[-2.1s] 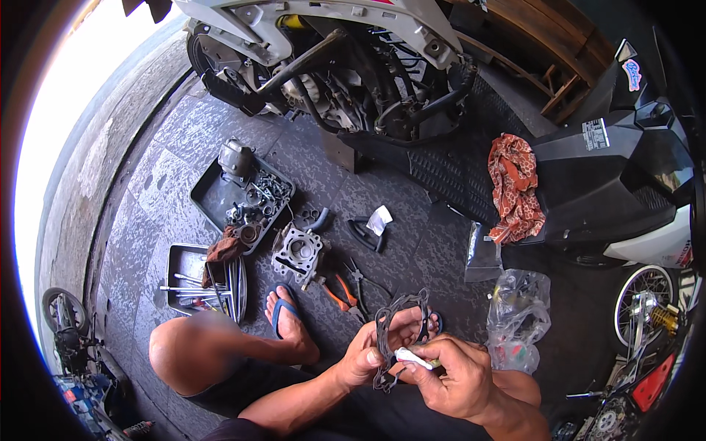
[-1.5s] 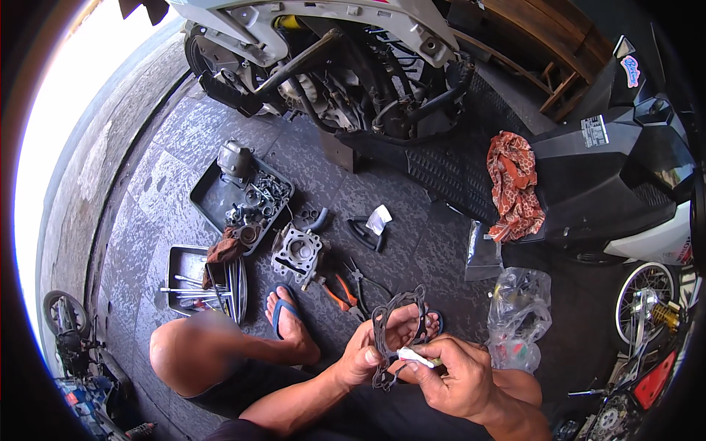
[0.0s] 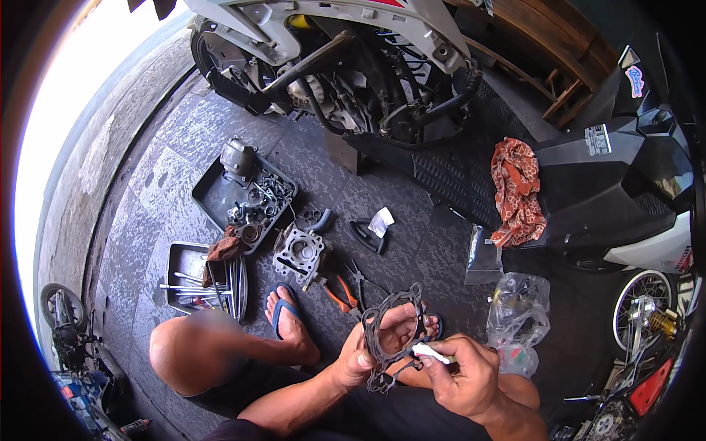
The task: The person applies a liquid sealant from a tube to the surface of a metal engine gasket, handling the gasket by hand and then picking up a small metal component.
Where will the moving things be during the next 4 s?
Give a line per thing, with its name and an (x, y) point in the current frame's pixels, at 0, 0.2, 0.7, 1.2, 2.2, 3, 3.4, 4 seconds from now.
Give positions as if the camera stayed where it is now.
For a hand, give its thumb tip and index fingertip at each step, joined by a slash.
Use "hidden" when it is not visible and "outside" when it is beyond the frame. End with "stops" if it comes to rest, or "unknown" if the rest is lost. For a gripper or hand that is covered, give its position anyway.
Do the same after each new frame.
small white sealant tube: (432, 354) (430, 354) (447, 336) (439, 346) (442, 340) (437, 344) (440, 344) (436, 354)
left hand: (362, 365)/(417, 306) (365, 369)/(420, 308) (370, 372)/(421, 315) (363, 367)/(422, 314) (360, 353)/(422, 315) (356, 338)/(417, 303) stops
right hand: (417, 362)/(431, 351) (422, 355)/(435, 348) (437, 338)/(448, 330) (429, 350)/(441, 343) (434, 343)/(445, 335) (432, 347)/(442, 339) (435, 346)/(443, 339) (430, 359)/(438, 349)

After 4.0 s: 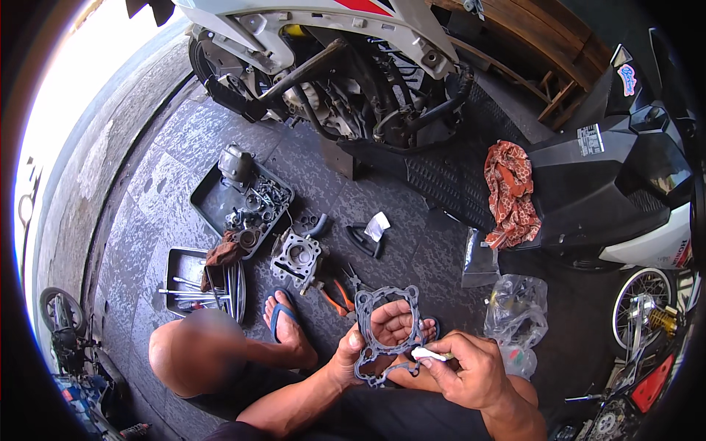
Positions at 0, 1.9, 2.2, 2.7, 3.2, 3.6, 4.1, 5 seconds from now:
grey metal engine gasket: (387, 334) (389, 333) (390, 333) (388, 332) (382, 326) (377, 323) (381, 324) (385, 328)
small white sealant tube: (431, 355) (436, 343) (434, 342) (433, 343) (425, 361) (426, 367) (422, 366) (412, 363)
left hand: (354, 337)/(410, 304) (360, 342)/(405, 297) (360, 343)/(405, 298) (360, 342)/(404, 299) (350, 334)/(398, 293) (344, 327)/(394, 291) (349, 329)/(397, 292) (357, 335)/(401, 294)
right hand: (425, 359)/(434, 350) (429, 350)/(437, 339) (427, 350)/(436, 338) (426, 351)/(436, 339) (422, 361)/(430, 352) (418, 375)/(428, 363) (419, 370)/(424, 357) (407, 370)/(415, 358)

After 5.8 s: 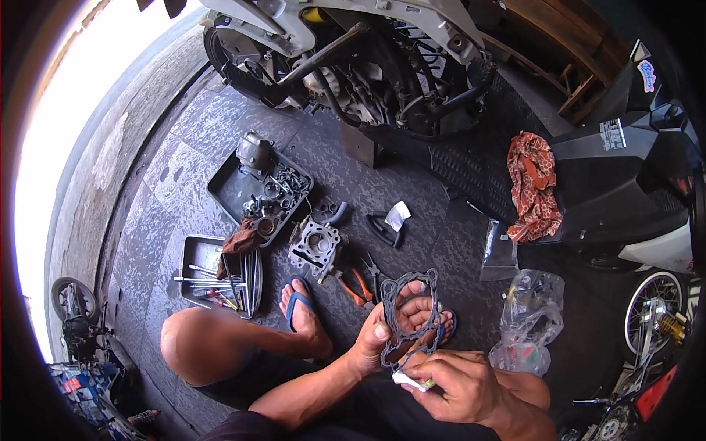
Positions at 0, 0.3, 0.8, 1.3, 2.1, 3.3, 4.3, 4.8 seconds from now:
grey metal engine gasket: (409, 319) (410, 319) (413, 321) (412, 320) (414, 323) (424, 334) (426, 348) (426, 342)
small white sealant tube: (413, 381) (417, 375) (416, 373) (417, 371) (425, 356) (429, 356) (458, 319) (459, 319)
left hand: (381, 330)/(424, 286) (382, 333)/(424, 286) (387, 336)/(425, 287) (387, 335)/(424, 285) (390, 340)/(426, 288) (398, 342)/(443, 307) (410, 349)/(454, 318) (407, 345)/(452, 312)
right hand: (411, 381)/(418, 370) (416, 381)/(419, 366) (413, 379)/(415, 364) (409, 374)/(419, 363) (415, 365)/(427, 352) (424, 363)/(429, 347) (446, 326)/(458, 313) (452, 322)/(462, 311)

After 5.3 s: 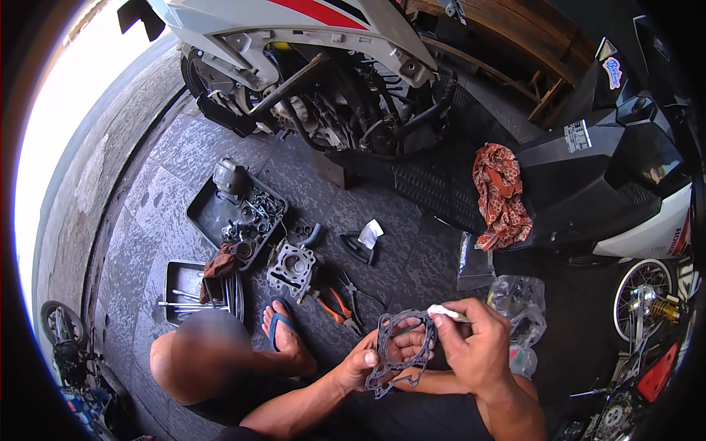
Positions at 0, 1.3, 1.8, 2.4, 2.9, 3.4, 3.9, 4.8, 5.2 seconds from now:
grey metal engine gasket: (400, 351) (394, 344) (394, 342) (392, 340) (386, 337) (387, 336) (389, 336) (380, 329) (371, 322)
small white sealant tube: (447, 313) (443, 328) (446, 317) (437, 336) (433, 336) (432, 338) (410, 360) (422, 343) (432, 342)
left hand: (374, 356)/(422, 321) (364, 348)/(415, 316) (361, 347)/(414, 313) (361, 342)/(408, 308) (357, 338)/(404, 306) (355, 336)/(401, 304) (360, 338)/(402, 302) (350, 331)/(393, 294) (338, 329)/(379, 284)
right hand: (436, 319)/(444, 311) (437, 336)/(442, 325) (439, 322)/(446, 313) (431, 341)/(437, 331) (428, 342)/(435, 333) (425, 348)/(431, 339) (407, 366)/(412, 351) (418, 348)/(423, 338) (424, 350)/(430, 340)

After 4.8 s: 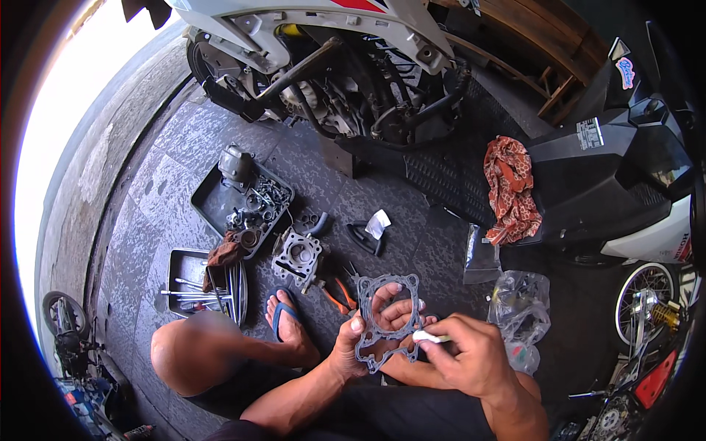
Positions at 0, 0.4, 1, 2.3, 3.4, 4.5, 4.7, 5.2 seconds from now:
grey metal engine gasket: (387, 322) (378, 314) (377, 314) (417, 322) (357, 314) (360, 314) (360, 314) (311, 274)
small white sealant tube: (430, 337) (440, 336) (440, 344) (470, 364) (445, 317) (402, 335) (408, 325) (402, 302)
left hand: (358, 323)/(401, 286) (346, 321)/(387, 275) (345, 320)/(383, 275) (348, 352)/(408, 300) (373, 328)/(382, 275) unknown
right hand: (426, 342)/(431, 332) (432, 344)/(438, 334) (431, 352)/(436, 340) (468, 354)/(444, 328) (441, 323)/(444, 321) (399, 339)/(409, 329) (407, 324)/(417, 318) (399, 302)/(396, 305)

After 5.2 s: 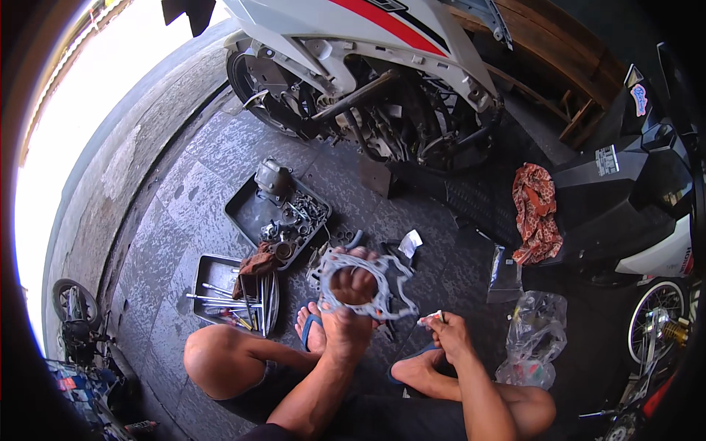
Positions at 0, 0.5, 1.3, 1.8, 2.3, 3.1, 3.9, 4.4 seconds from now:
grey metal engine gasket: (362, 287) (359, 291) (386, 329) (387, 330) (397, 342) (397, 347) (401, 350) (404, 298)
left hand: (344, 317)/(341, 250) (355, 333)/(307, 257) (422, 362)/(331, 320) (409, 399)/(332, 296) (387, 418)/(357, 287) (369, 412)/(384, 283) (336, 362)/(412, 280) (301, 315)/(360, 270)
right hand: (429, 318)/(425, 321) (422, 304)/(415, 306) (429, 325)/(421, 324) (447, 321)/(429, 318) (441, 334)/(430, 331) (450, 327)/(441, 331) (429, 350)/(423, 347) (413, 324)/(407, 312)

